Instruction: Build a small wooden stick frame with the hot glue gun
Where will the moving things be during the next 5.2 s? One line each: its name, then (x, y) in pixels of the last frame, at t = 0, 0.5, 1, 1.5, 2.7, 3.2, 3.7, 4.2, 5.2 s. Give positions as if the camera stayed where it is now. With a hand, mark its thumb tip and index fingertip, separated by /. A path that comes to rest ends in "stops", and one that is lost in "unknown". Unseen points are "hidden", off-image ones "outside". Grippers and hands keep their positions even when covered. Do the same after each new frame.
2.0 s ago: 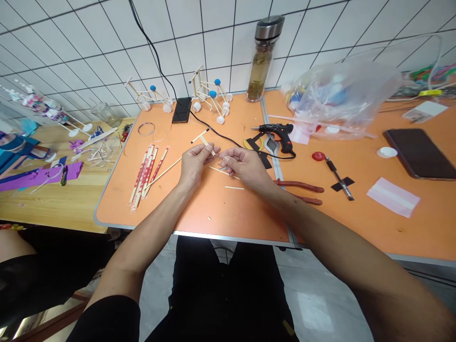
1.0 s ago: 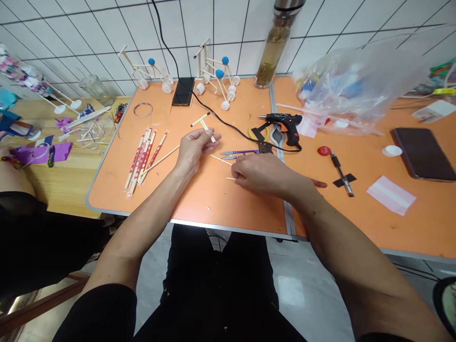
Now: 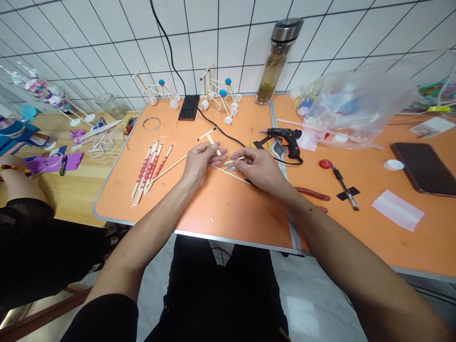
T-shaped wooden stick frame: (211, 141) (216, 140) (216, 140) (212, 135) (219, 140) (223, 144) stops
short wooden stick: (234, 161) (236, 154) (235, 154) (231, 150) (232, 157) (230, 159) stops
left hand: (220, 140)/(219, 144) (225, 144)/(224, 146) (224, 141)/(224, 144) (222, 138)/(221, 141) (226, 146)/(224, 147) (235, 150)/(227, 153) stops
right hand: (234, 163)/(232, 161) (233, 157)/(237, 153) (233, 156)/(238, 152) (233, 149)/(240, 149) (234, 158)/(237, 153) (231, 162)/(234, 157) stops

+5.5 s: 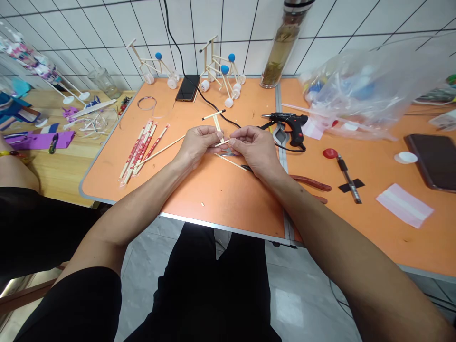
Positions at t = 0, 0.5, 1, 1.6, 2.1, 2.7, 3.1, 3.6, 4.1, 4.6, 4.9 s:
right hand: (226, 142)/(232, 138) (226, 143)/(231, 139) (226, 144)/(229, 139) (226, 144)/(229, 140) (227, 143)/(229, 140) (228, 144)/(225, 143) (229, 143)/(224, 144) (230, 143)/(224, 144) (231, 143)/(225, 144) (234, 141)/(229, 143) (236, 143)/(228, 140)

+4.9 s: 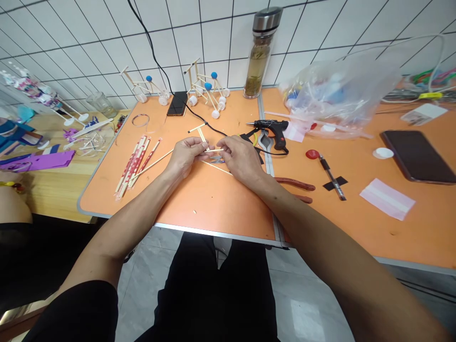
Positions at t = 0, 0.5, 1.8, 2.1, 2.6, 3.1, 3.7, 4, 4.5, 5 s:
T-shaped wooden stick frame: (202, 135) (203, 135) (195, 133) (207, 179) (209, 186) stops
short wooden stick: (214, 150) (213, 152) (224, 140) (224, 139) (223, 141) (217, 142) (214, 146) (210, 148) (206, 148) (192, 143)
left hand: (211, 143)/(207, 144) (212, 143)/(208, 145) (205, 143)/(199, 150) (215, 187)/(203, 194) (214, 193)/(197, 201) (218, 138)/(211, 144) (219, 136)/(209, 152) (213, 136)/(208, 151) (209, 136)/(209, 151) (192, 125)/(190, 139)
right hand: (224, 151)/(216, 149) (221, 152)/(218, 154) (232, 144)/(229, 145) (232, 142)/(230, 144) (231, 144)/(229, 145) (221, 144)/(221, 148) (218, 147)/(219, 151) (210, 148)/(217, 160) (206, 145)/(215, 163) (215, 153)/(212, 158)

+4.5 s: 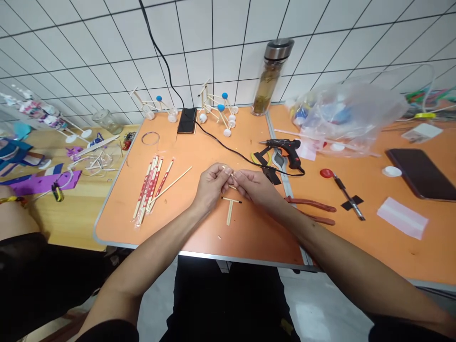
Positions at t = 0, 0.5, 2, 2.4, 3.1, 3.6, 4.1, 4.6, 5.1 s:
short wooden stick: (229, 174) (212, 166) (233, 171) (232, 171) (179, 138) (178, 120) (192, 124) (193, 125) (195, 114)
left hand: (237, 166)/(231, 176) (212, 150)/(209, 162) (234, 166)/(227, 171) (241, 179)/(230, 177) (184, 143)/(179, 143) (180, 119)/(178, 116) (193, 116)/(191, 114) (196, 119)/(195, 115) (198, 118)/(197, 115)
right hand: (231, 171)/(238, 187) (237, 177)/(234, 182) (229, 179)/(230, 153) (228, 180)/(224, 157) (231, 192)/(222, 182) (224, 212)/(215, 205) (223, 209)/(213, 204) (220, 214)/(213, 209) (220, 215)/(218, 216)

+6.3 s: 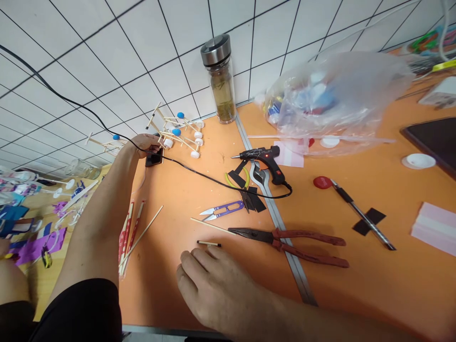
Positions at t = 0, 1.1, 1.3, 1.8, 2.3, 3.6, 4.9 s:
short wooden stick: (160, 143) (161, 151) (151, 145) (164, 206) (192, 211) (163, 193) hidden
red-handled long-nose pliers: (277, 238) (277, 238) (277, 238) (277, 238) (277, 238) (273, 239) (200, 213)
left hand: (167, 146)/(161, 142) (164, 144)/(160, 141) (153, 147)/(151, 144) (163, 214)/(166, 203) (186, 206)/(188, 207) (170, 193)/(166, 189) (180, 222)/(196, 208)
right hand: (189, 280)/(190, 283) (189, 280)/(189, 283) (191, 277)/(188, 280) (196, 226)/(189, 209) (201, 211)/(206, 209) (286, 246)/(286, 230) (211, 230)/(205, 207)

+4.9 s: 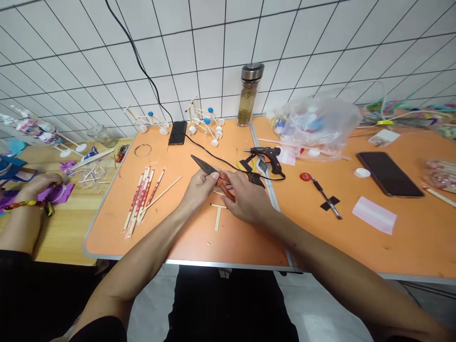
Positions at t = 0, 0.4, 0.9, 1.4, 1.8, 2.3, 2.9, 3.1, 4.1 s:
short wooden stick: hidden (217, 189) (220, 190) (225, 186) (216, 173) (214, 172) (215, 172) (210, 167) (213, 172)
red-handled long-nose pliers: (220, 179) (238, 174) (239, 173) (239, 171) (234, 171) (227, 176) (228, 175) (230, 175) (226, 179)
left hand: (220, 168)/(221, 172) (213, 158)/(230, 166) (215, 160)/(233, 174) (235, 186)/(224, 186) (222, 172)/(218, 174) (220, 170)/(217, 176) (221, 169)/(216, 174) (215, 165)/(212, 169) (221, 170)/(214, 176)
right hand: (225, 193)/(223, 177) (226, 185)/(229, 182) (226, 186)/(231, 183) (227, 184)/(231, 180) (227, 178)/(225, 185) (224, 185)/(222, 191) (222, 189)/(223, 189) (225, 185)/(222, 189) (226, 189)/(224, 191)

